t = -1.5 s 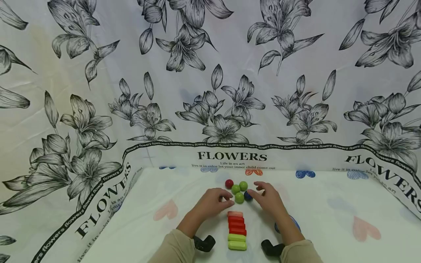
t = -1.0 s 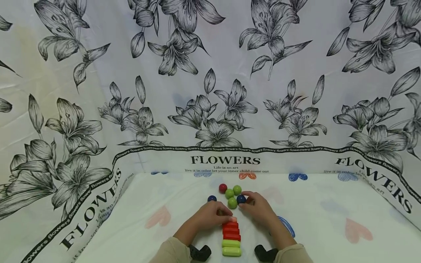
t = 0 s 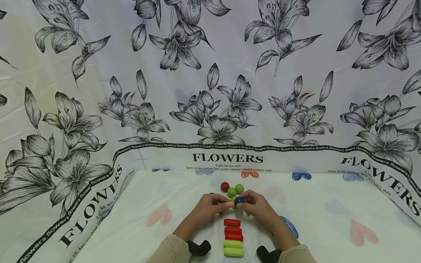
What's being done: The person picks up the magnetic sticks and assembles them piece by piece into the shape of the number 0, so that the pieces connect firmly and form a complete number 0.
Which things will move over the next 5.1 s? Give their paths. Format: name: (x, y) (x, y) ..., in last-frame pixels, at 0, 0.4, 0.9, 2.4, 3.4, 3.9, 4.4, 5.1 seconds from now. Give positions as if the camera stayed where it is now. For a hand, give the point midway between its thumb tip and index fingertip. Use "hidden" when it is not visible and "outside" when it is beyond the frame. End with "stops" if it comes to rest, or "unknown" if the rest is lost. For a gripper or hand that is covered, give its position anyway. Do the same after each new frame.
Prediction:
dark blue magnetic ball: (239, 202) (235, 205) (233, 206) (229, 203) (229, 204) (228, 202) (230, 202) (229, 207)
pink magnetic stick: (230, 205) (226, 206) (224, 204) (218, 199) (217, 197) (215, 195) (218, 200) (217, 213)
red magnetic stick: (232, 223) (232, 223) (232, 223) (232, 223) (232, 216) (236, 207) stops
left hand: (227, 205) (227, 207) (224, 205) (220, 201) (220, 200) (219, 198) (222, 203) (223, 204)
right hand: (234, 203) (231, 204) (233, 198) (232, 214) (228, 220) (232, 210) (231, 207) (230, 206)

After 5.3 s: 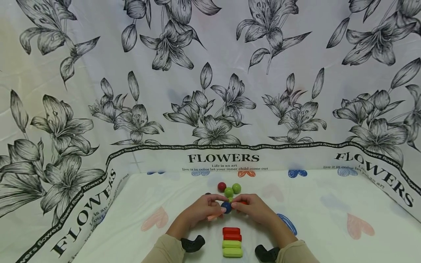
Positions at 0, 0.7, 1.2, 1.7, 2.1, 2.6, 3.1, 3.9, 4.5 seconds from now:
dark blue magnetic ball: (226, 207) (220, 198) (216, 198) (216, 199) (216, 200) (216, 202) stops
red magnetic stick: (234, 204) (231, 201) (227, 199) (227, 202) (227, 200) (226, 198) (227, 200) (224, 203) (225, 204)
green magnetic ball: (231, 199) (231, 199) (231, 199) (234, 206) (237, 201) (241, 196) (238, 200) (237, 206) (237, 207)
left hand: (223, 207) (218, 201) stops
right hand: (227, 206) (225, 204) (226, 202) (227, 206) (229, 201) (236, 193) (233, 197) (236, 192) (236, 193)

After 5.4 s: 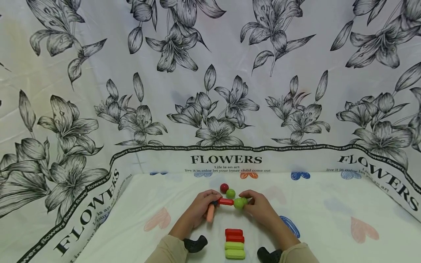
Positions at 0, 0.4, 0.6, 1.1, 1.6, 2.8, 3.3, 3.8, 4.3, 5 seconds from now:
pink magnetic stick: (210, 213) (211, 208) (219, 208) (226, 207) (225, 208) (215, 205) (215, 206) (215, 206) (214, 204) (217, 208)
red magnetic stick: (226, 202) (224, 195) (223, 190) (220, 189) (221, 191) (215, 187) (217, 189) (217, 189) (215, 187) (218, 190)
green magnetic ball: (239, 204) (236, 193) (233, 182) (225, 177) (225, 181) (221, 178) (224, 181) (223, 181) (221, 179) (225, 183)
green magnetic ball: (244, 201) (246, 199) (247, 198) (237, 214) (238, 211) (226, 211) (226, 214) (225, 214) (224, 210) (227, 216)
red magnetic stick: (234, 232) (234, 232) (234, 232) (234, 232) (234, 232) (230, 233) (229, 231) (227, 230) (235, 214) (238, 202)
left hand: (216, 198) (215, 194) (215, 193) (217, 196) (217, 195) (210, 190) (211, 192) stops
right hand: (237, 203) (239, 199) (241, 197) (232, 210) (231, 207) (228, 233) (226, 229) (224, 232) (230, 218) (233, 200)

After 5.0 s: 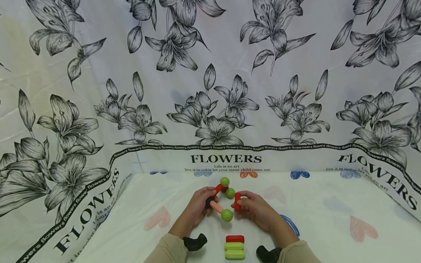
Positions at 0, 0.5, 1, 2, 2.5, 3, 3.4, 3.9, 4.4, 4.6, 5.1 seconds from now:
pink magnetic stick: (216, 207) (217, 207) (216, 207) (216, 215) (213, 213) (213, 212) (212, 212) (214, 214) (215, 214) stops
red magnetic stick: (218, 189) (218, 189) (218, 189) (220, 198) (218, 196) (217, 193) (216, 193) (218, 195) stops
green magnetic ball: (225, 182) (225, 182) (225, 182) (231, 195) (230, 193) (227, 189) (227, 188) (229, 191) (229, 189) (229, 189) (230, 186)
green magnetic ball: (226, 216) (227, 216) (225, 216) (221, 227) (219, 225) (220, 222) (219, 223) (220, 224) (221, 225) stops
red magnetic stick: (237, 202) (235, 204) (235, 208) (232, 219) (230, 218) (230, 215) (229, 216) (231, 216) (229, 218) (228, 218) (234, 217)
green magnetic ball: (230, 193) (230, 193) (230, 193) (230, 193) (235, 193) (239, 207) (239, 209) (242, 210) stops
red magnetic stick: (235, 239) (235, 239) (235, 239) (235, 239) (235, 239) (235, 239) (235, 239) (235, 239) (225, 238) (227, 238) (238, 196)
left hand: (212, 192) (212, 192) (213, 193) (216, 200) (213, 198) (212, 196) (211, 194) (214, 197) (216, 195) stops
right hand: (232, 200) (231, 203) (229, 205) (235, 197) (227, 196) (231, 210) (227, 218) (235, 219) (224, 242) (225, 244) (232, 196)

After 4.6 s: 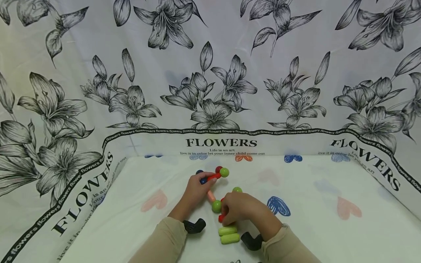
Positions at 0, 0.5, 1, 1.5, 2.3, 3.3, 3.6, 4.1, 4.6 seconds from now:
red magnetic stick: (223, 199) (229, 199) (228, 197) (232, 201) (231, 201) (229, 201) (228, 200) stops
red magnetic stick: (222, 218) (234, 179) (229, 179) (236, 176) (239, 169) (237, 168) (237, 167) (237, 168) (237, 171)
lime green magnetic stick: (228, 230) (228, 230) (228, 230) (228, 230) (228, 230) (226, 224) (238, 190) (246, 190) (245, 191)
right hand: (220, 224) (227, 179) (230, 182) (226, 178) (233, 171) (223, 226) (232, 195) (240, 195) (239, 196)

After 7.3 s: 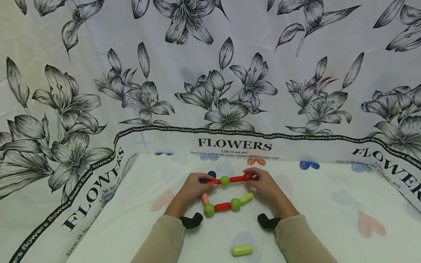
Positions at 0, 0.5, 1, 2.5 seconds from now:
dark blue magnetic ball: (212, 175) (212, 175) (217, 174) (258, 192)
right hand: (240, 178) (216, 170) (211, 176) (248, 198)

